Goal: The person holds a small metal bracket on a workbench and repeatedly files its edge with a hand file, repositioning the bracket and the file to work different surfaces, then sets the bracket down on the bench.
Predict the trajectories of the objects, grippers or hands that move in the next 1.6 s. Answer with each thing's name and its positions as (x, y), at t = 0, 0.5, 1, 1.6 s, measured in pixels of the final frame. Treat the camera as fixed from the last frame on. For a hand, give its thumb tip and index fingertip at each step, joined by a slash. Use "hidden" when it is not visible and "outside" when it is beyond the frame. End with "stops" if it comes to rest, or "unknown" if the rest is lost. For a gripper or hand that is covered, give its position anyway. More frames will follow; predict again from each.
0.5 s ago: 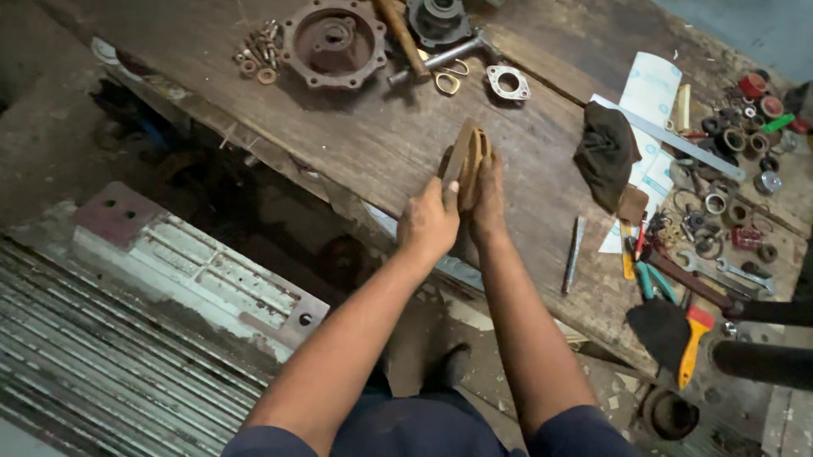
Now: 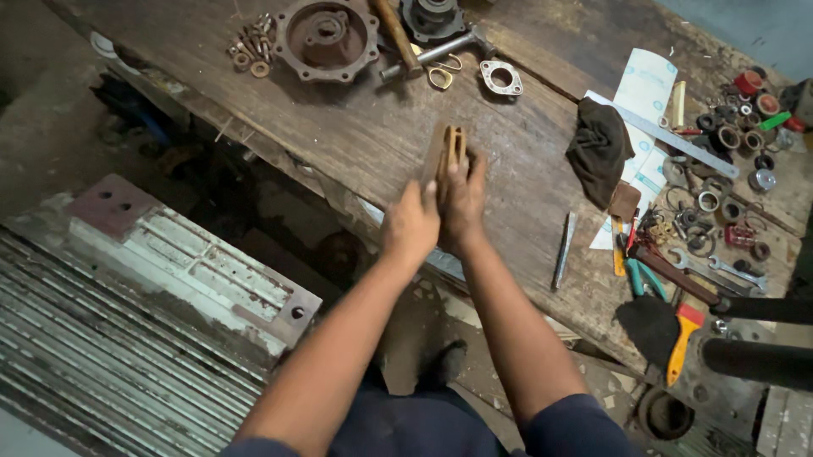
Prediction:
flat metal hand file: (432, 160) (430, 169) (424, 179) (423, 182)
left hand: (432, 185)/(424, 193) (418, 189)/(407, 201) (418, 208)/(414, 218) (421, 199)/(412, 205)
right hand: (453, 165)/(465, 144) (445, 180)/(463, 150) (449, 181)/(463, 151) (440, 181)/(462, 151)

